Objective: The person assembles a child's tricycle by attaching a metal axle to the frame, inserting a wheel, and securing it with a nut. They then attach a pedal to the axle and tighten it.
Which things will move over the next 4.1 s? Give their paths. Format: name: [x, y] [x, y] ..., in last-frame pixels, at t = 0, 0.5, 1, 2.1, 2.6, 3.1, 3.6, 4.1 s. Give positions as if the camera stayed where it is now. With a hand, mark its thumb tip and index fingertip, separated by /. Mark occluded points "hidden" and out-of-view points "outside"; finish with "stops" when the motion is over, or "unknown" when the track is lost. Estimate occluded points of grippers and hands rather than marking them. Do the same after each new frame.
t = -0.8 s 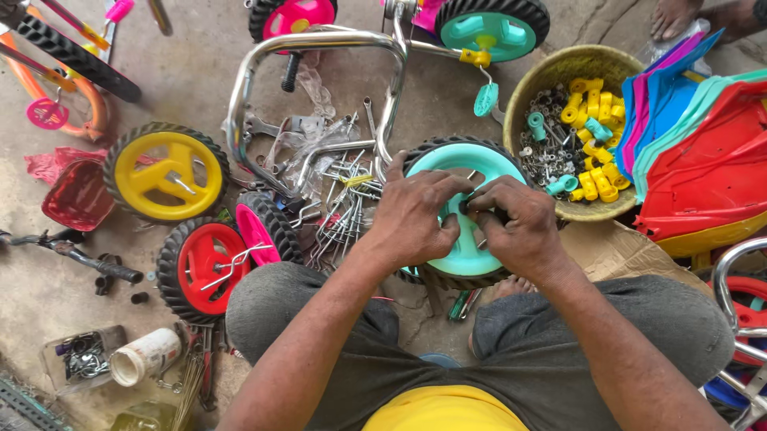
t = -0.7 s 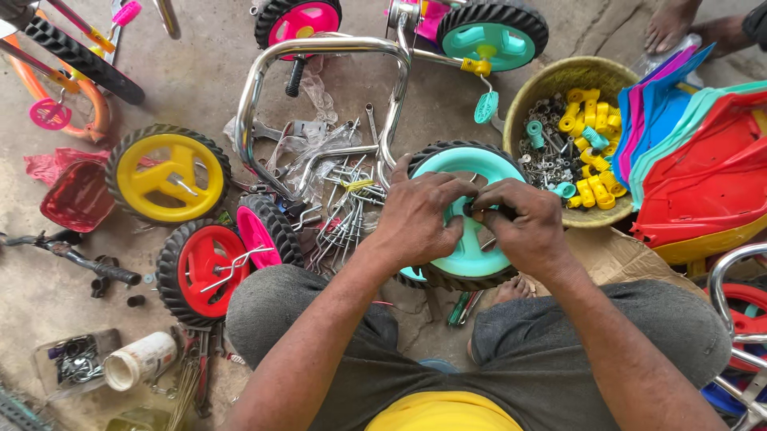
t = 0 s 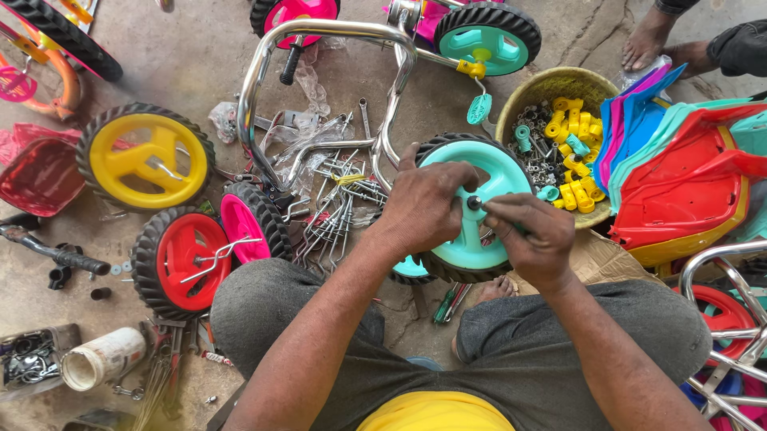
teal wheel with black tire: [472, 205] [475, 205] [480, 209] [494, 210] [494, 210] [481, 203] [495, 203] [500, 208]
thin metal pin: [485, 208] [480, 214] [483, 212] [504, 220] [512, 212] [513, 188] [515, 197] [517, 206]
left hand: [451, 197]/[478, 181] [466, 206]/[476, 189] [467, 206]/[477, 201] [486, 202]/[489, 192] [489, 211]/[499, 204] [477, 209]/[481, 205] [481, 212]/[492, 199] [489, 212]/[490, 210]
right hand: [486, 216]/[487, 209] [482, 227]/[484, 219] [483, 227]/[485, 216] [509, 225]/[515, 230] [517, 218]/[522, 221] [524, 189]/[527, 189] [522, 203]/[527, 196] [525, 207]/[526, 207]

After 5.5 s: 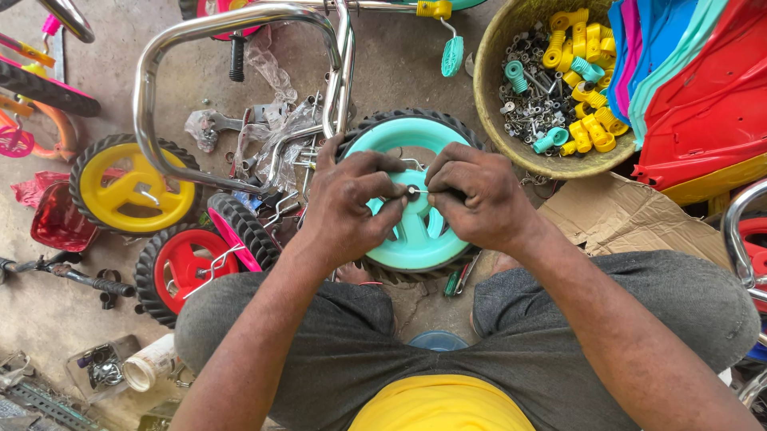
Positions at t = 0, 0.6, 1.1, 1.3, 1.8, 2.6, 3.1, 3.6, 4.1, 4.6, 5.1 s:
teal wheel with black tire: [411, 192] [412, 200] [407, 220] [410, 222] [400, 209] [399, 213] [394, 222] [395, 213] [392, 213] [395, 217] [405, 218]
thin metal pin: [422, 192] hidden hidden hidden [412, 209] [406, 201] [402, 197] [405, 186] hidden hidden hidden
left hand: [399, 203]/[396, 198] [401, 211]/[395, 204] [404, 225]/[405, 210] [409, 221]/[408, 209] [397, 216]/[395, 209] [385, 219]/[391, 208] [372, 209]/[376, 201] [367, 199]/[376, 193] [366, 193]/[372, 189] [370, 195]/[374, 194] [396, 206]/[394, 199]
right hand: [432, 195]/[437, 194] [431, 211]/[430, 197] [420, 234]/[420, 217] [424, 225]/[433, 215] [421, 216]/[417, 204] [413, 215]/[404, 203] [416, 213]/[412, 206] [416, 205]/[415, 186] [421, 229]/[413, 193] [424, 223]/[406, 186] [512, 192]/[518, 181]

